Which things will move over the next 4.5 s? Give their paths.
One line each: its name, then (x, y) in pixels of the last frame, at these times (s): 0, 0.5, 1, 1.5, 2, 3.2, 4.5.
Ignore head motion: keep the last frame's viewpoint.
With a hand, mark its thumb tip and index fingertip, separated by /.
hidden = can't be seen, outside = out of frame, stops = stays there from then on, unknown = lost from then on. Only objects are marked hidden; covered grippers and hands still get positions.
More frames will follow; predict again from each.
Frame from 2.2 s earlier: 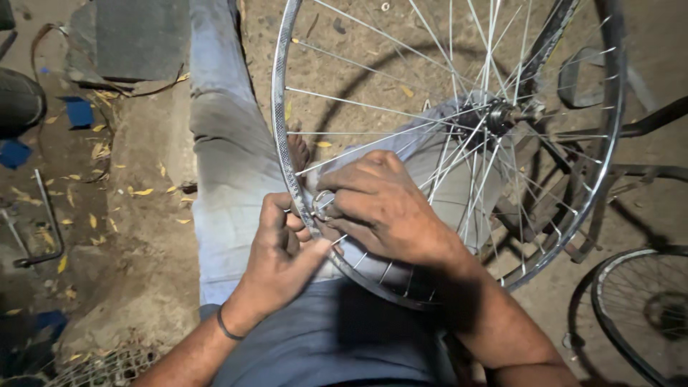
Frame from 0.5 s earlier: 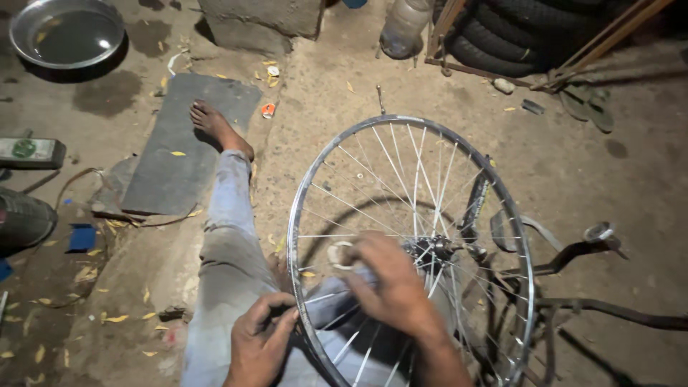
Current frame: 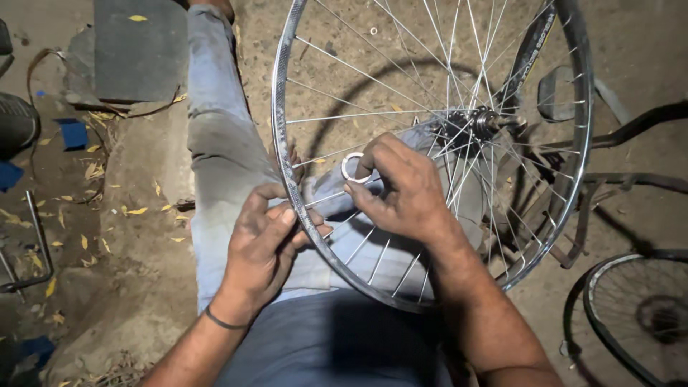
ring-shaped metal spoke wrench: (357, 168) (363, 171) (336, 195) (336, 192) (339, 198) (315, 209) (310, 206)
left hand: (286, 213)/(290, 202) (292, 216)/(306, 201) (298, 221)/(289, 198) (292, 218)/(287, 201) (296, 222)/(288, 210) (299, 228)/(289, 211) (296, 221)/(289, 209)
right hand: (352, 186)/(368, 174) (357, 189)/(374, 177) (325, 217)/(340, 196) (330, 217)/(336, 195) (339, 223)/(336, 174) (322, 225)/(304, 205) (321, 205)/(322, 189)

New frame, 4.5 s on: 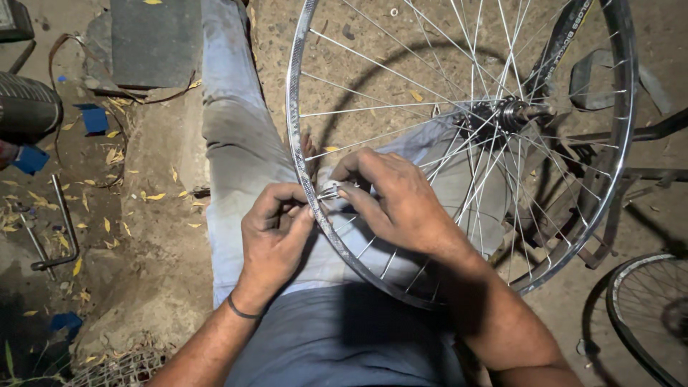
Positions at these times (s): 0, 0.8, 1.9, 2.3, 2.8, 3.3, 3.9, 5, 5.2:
silver spoked bicycle wheel: (469, 115) (468, 115) (469, 116) (470, 116) (470, 114) (471, 115) (472, 106) (471, 97) (474, 103)
ring-shaped metal spoke wrench: (332, 192) (328, 198) (360, 167) (360, 167) (359, 166) (359, 167) (359, 161) (407, 115) (411, 121)
left hand: (315, 207)/(309, 194) (315, 208)/(307, 195) (317, 208)/(308, 193) (319, 209)/(305, 189) (317, 207)/(298, 185) (316, 208)/(297, 185) (318, 211)/(305, 186) (303, 186)/(298, 176) (308, 191)/(298, 176)
right hand: (344, 191)/(344, 175) (340, 205)/(332, 180) (371, 170)/(369, 157) (371, 170)/(367, 155) (368, 169)/(367, 155) (368, 169)/(368, 157) (365, 163)/(364, 148) (417, 120)/(421, 109) (418, 123)/(421, 111)

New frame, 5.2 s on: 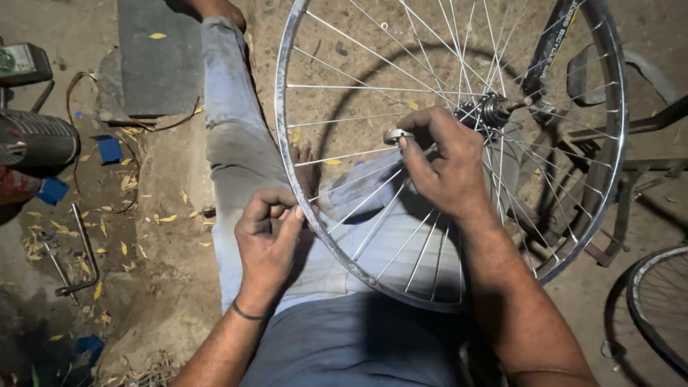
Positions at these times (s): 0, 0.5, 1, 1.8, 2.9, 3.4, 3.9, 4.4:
ring-shaped metal spoke wrench: (397, 135) (398, 135) (401, 127) (403, 131) (403, 130) (400, 129) (400, 128) (334, 188)
right hand: (404, 137)/(406, 126) (404, 137)/(406, 124) (409, 141)/(414, 130) (396, 152)/(405, 110) (395, 151)/(404, 109) (392, 149)/(404, 110) (388, 147)/(404, 109) (329, 207)/(329, 167)

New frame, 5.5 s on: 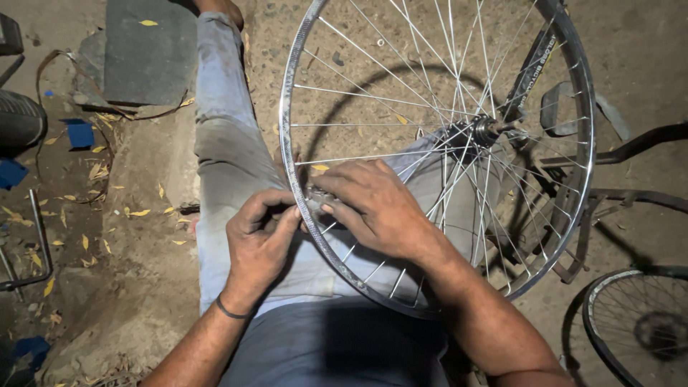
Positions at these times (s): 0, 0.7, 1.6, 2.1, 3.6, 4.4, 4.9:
silver spoked bicycle wheel: (444, 133) (443, 133) (456, 152) (454, 149) (448, 132) stops
ring-shaped metal spoke wrench: (319, 202) (312, 197) (326, 206) (322, 208) (322, 200) (321, 195) (348, 179)
left hand: (301, 209)/(299, 200) (302, 209)/(302, 204) (305, 214)/(304, 210) (303, 217)/(303, 210) (300, 211)/(297, 204) (330, 241)/(299, 195) (299, 217)/(295, 197)
right hand: (331, 210)/(316, 178) (320, 196)/(307, 176) (327, 217)/(324, 191) (327, 225)/(322, 198) (319, 209)/(324, 179) (327, 218)/(329, 198) (352, 191)/(357, 168)

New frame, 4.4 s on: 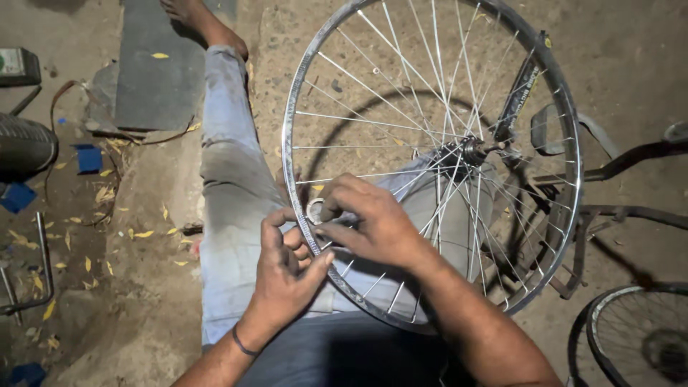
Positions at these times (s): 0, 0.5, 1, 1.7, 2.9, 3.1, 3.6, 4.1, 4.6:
silver spoked bicycle wheel: (439, 154) (437, 153) (427, 148) (430, 146) (439, 171) (437, 168) (433, 164) (431, 165) (422, 145)
ring-shaped metal spoke wrench: (318, 212) (342, 197) (339, 209) (312, 221) (326, 236) (324, 230) (326, 229) (321, 226) (318, 220)
left hand: (328, 257)/(297, 213) (297, 234)/(293, 215) (301, 237)/(297, 230) (303, 239)/(299, 228) (311, 248)/(309, 238) (310, 247)/(308, 239) (309, 246)/(308, 237) (309, 243)/(306, 233) (304, 236)/(298, 222)
right hand: (324, 233)/(326, 215) (346, 207)/(351, 186) (342, 226)/(333, 202) (320, 224)/(310, 208) (332, 255)/(322, 223) (328, 244)/(336, 224) (333, 240)/(330, 210) (329, 238)/(323, 213) (323, 228)/(316, 204)

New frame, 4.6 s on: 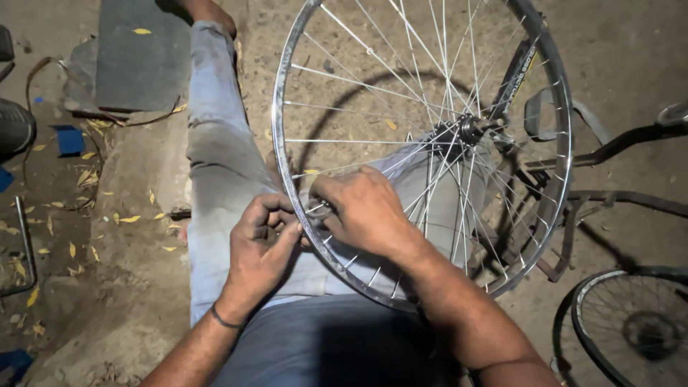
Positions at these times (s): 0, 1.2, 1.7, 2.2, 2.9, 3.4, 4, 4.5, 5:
ring-shaped metal spoke wrench: (317, 206) (318, 206) (315, 204) (319, 207) (356, 199) (335, 183) (314, 199) stops
left hand: (301, 223)/(296, 207) (303, 222)/(295, 209) (301, 223)/(295, 210) (302, 223)/(294, 209) (295, 189)/(283, 144) (297, 213)/(296, 207) stops
right hand: (321, 214)/(315, 189) (321, 217)/(327, 194) (323, 218)/(322, 189) (330, 215)/(320, 192) (362, 216)/(352, 181) (344, 198)/(333, 172) (321, 210)/(313, 189) (327, 212)/(328, 189) (327, 210)/(320, 179)

